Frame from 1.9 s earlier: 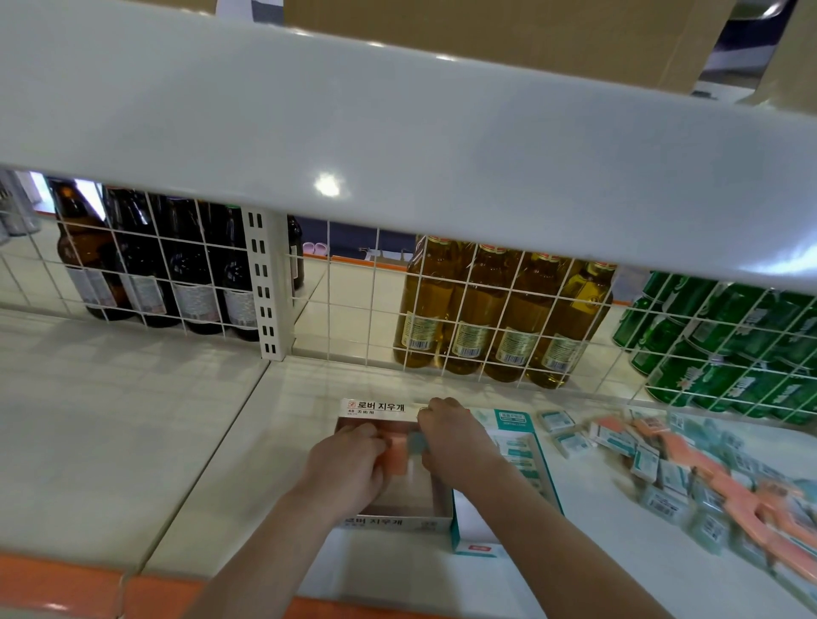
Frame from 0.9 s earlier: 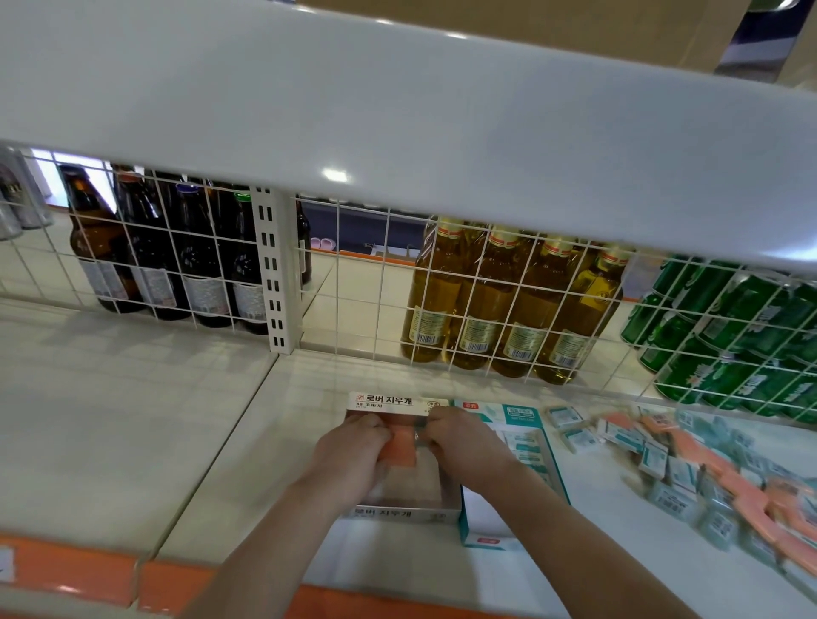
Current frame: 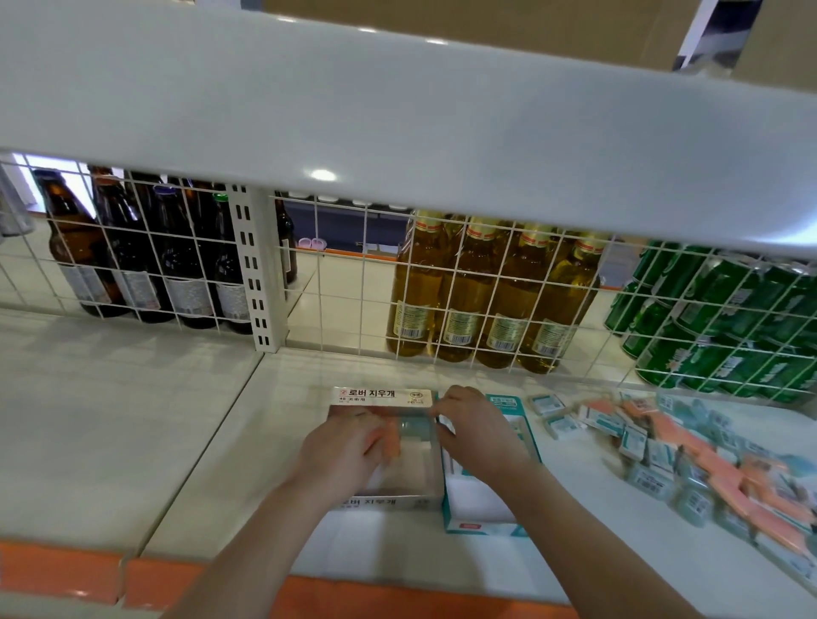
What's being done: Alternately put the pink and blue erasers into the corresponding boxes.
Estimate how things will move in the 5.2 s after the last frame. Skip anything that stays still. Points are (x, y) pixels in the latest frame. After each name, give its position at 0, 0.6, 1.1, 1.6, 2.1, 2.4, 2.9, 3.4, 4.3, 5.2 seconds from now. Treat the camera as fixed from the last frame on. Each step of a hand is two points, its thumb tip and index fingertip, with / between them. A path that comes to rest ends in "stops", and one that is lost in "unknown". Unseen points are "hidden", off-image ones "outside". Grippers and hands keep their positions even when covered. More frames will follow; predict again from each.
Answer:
translucent blue eraser: (652, 482) (652, 482) (652, 482) (644, 483) (640, 490) (627, 467) (604, 471) (590, 488) (586, 457) (543, 449)
left hand: (383, 428)/(393, 423) (520, 444)/(526, 425) (577, 475)/(580, 460) (564, 478)/(568, 468) (558, 478)/(563, 458) (559, 463)/(563, 432) (578, 463)/(585, 442) (571, 469)/(585, 451) (563, 465)/(565, 451) (515, 448)/(523, 436)
right hand: (433, 409)/(420, 398) (596, 444)/(576, 430) (686, 493)/(678, 459) (659, 493)/(648, 492) (652, 503)/(643, 482) (641, 479)/(633, 460) (628, 461)/(613, 464) (599, 487)/(602, 479) (600, 464)/(612, 466) (561, 462)/(550, 433)

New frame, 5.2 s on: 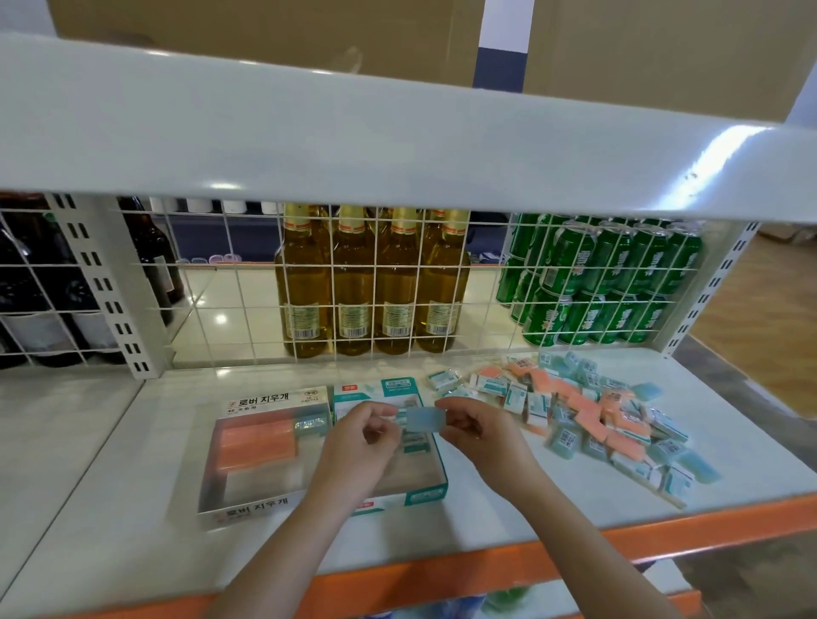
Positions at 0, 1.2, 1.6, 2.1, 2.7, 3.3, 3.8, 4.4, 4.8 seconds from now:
translucent blue eraser: (423, 419) (311, 432) (303, 439) (303, 440) (309, 440) stops
translucent blue eraser: (566, 440) (566, 440) (566, 440) (566, 440) (566, 440) (559, 451) (537, 453) (501, 439) (479, 433)
left hand: (399, 423)/(403, 410) (295, 431)/(288, 449) (286, 437)/(289, 439) (291, 434)/(293, 431) (348, 414)/(358, 403) (450, 437)/(457, 427) (451, 440)/(459, 433) (448, 436)/(451, 409) (458, 430)/(465, 409)
right hand: (442, 428)/(432, 403) (320, 417)/(317, 410) (315, 428)/(316, 420) (310, 425)/(313, 415) (420, 405)/(412, 400) (554, 448)/(551, 444) (519, 452)/(532, 438) (519, 445)/(511, 435) (503, 423)/(489, 429)

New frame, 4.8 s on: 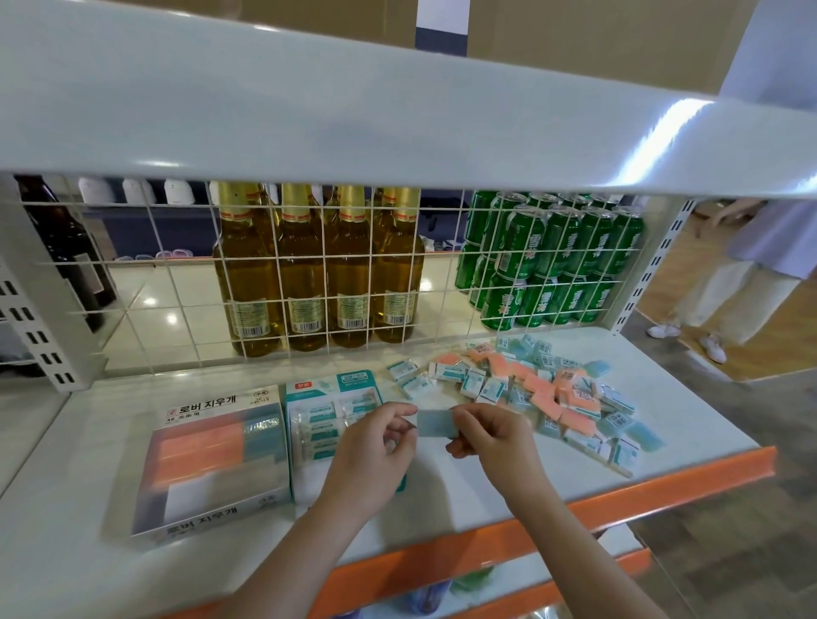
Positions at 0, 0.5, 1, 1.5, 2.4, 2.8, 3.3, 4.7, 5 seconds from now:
translucent blue eraser: (437, 422) (421, 427) (431, 435) (439, 441) (449, 441) (448, 434) (418, 423) (490, 472) (496, 471)
left hand: (414, 421)/(419, 399) (398, 425)/(408, 406) (381, 418)/(388, 404) (388, 430)/(399, 420) (389, 432)/(400, 422) (390, 433)/(402, 422) (405, 407)/(410, 416) (445, 453)/(447, 439) (455, 458)/(460, 437)
right hand: (458, 410)/(445, 417) (440, 435)/(430, 419) (433, 444)/(426, 434) (449, 438)/(453, 420) (462, 437)/(462, 430) (464, 435)/(456, 428) (432, 425)/(428, 414) (502, 460)/(489, 436) (502, 478)/(491, 452)

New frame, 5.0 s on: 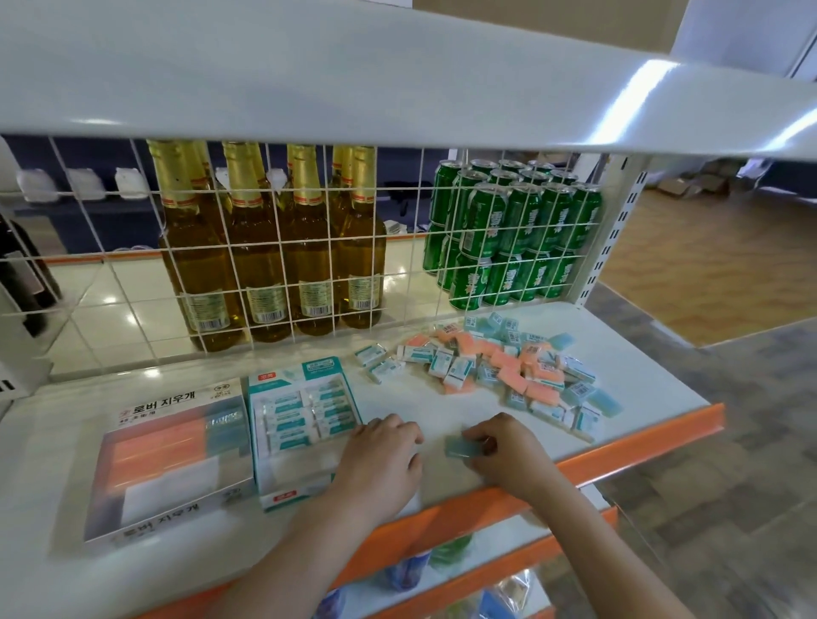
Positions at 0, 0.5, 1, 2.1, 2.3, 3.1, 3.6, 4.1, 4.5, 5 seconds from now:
translucent blue eraser: (463, 447) (476, 420) (451, 413) (445, 407) (435, 411) (420, 411) (352, 410) (252, 433) (228, 449) (229, 456)
left hand: (421, 437)/(427, 416) (435, 433)/(441, 413) (424, 415)/(430, 403) (406, 419)/(416, 406) (408, 418)/(417, 405) (402, 416)/(403, 400) (292, 419)/(299, 399) (181, 460)/(186, 434) (197, 456)/(208, 442) (198, 465)/(214, 452)
right hand: (470, 453)/(459, 428) (477, 436)/(475, 406) (460, 430)/(461, 399) (450, 408)/(460, 397) (446, 411)/(458, 409) (434, 425)/(433, 396) (363, 425)/(363, 400) (262, 434)/(258, 413) (227, 446)/(232, 434) (232, 445)/(230, 429)

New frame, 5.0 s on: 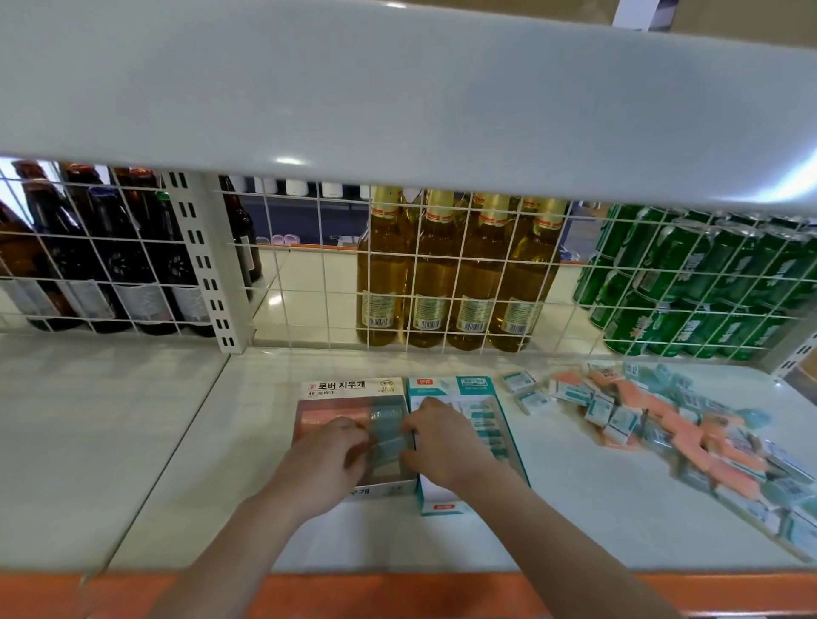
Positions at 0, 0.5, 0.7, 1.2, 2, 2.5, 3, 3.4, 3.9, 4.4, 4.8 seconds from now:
white eraser in teal sleeve: (572, 393) (572, 393) (572, 393) (572, 393) (572, 393) (576, 393) (569, 388) (539, 405) (529, 413) (529, 421) (499, 447)
left hand: (367, 451)/(377, 442) (396, 442)/(399, 423) (399, 447)/(399, 421) (398, 451)/(397, 413) (487, 418)/(491, 401) (521, 419)/(517, 391) (513, 409)/(508, 382) (509, 396)/(508, 375) (498, 402)/(508, 389) (494, 407)/(502, 397) (421, 418)/(421, 394)
right hand: (398, 441)/(393, 425) (430, 417)/(413, 408) (435, 419)/(419, 412) (440, 419)/(424, 415) (576, 415)/(563, 399) (587, 398)/(586, 396) (574, 398)/(579, 389) (551, 419)/(551, 393) (544, 425)/(543, 397) (540, 433)/(540, 408) (513, 447)/(508, 431)

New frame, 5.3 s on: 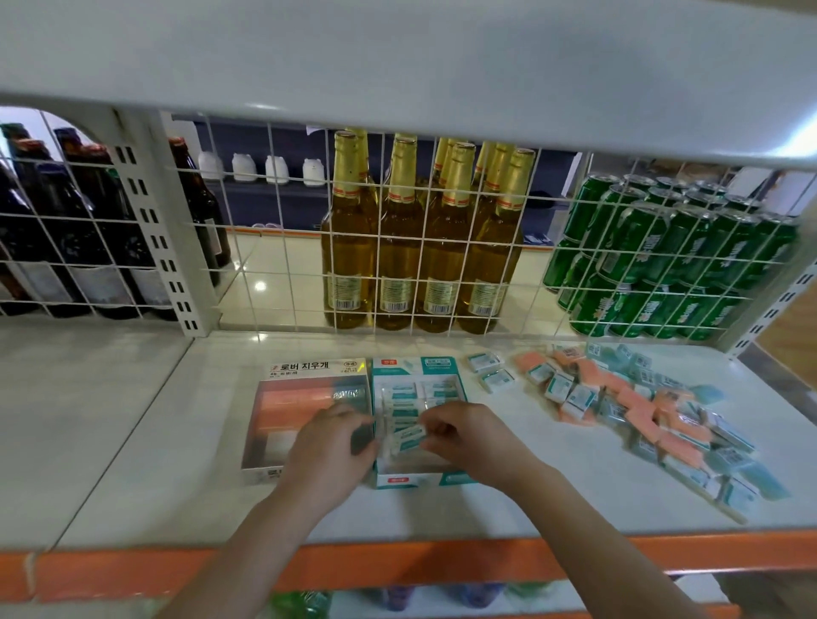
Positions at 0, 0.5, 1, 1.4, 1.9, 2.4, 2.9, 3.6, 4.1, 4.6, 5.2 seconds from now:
white eraser in teal sleeve: (498, 379) (498, 379) (498, 379) (498, 379) (498, 379) (495, 380) (493, 393) (477, 380) (476, 396) (463, 403) (459, 418)
left hand: (381, 428)/(383, 402) (382, 428)/(377, 407) (384, 429)/(377, 409) (384, 430)/(378, 410) (380, 408)/(382, 389) (439, 406)/(441, 388) (445, 418)/(447, 405) (456, 391)/(459, 344) (460, 401)/(464, 365) (442, 392)/(449, 378) (428, 400)/(435, 386)
right hand: (421, 434)/(417, 424) (422, 426)/(423, 441) (414, 438)/(415, 437) (416, 444)/(413, 438) (447, 397)/(440, 397) (506, 394)/(499, 368) (513, 401)/(509, 406) (502, 384)/(494, 367) (499, 374)/(498, 399) (487, 399)/(478, 394) (483, 419)/(469, 399)

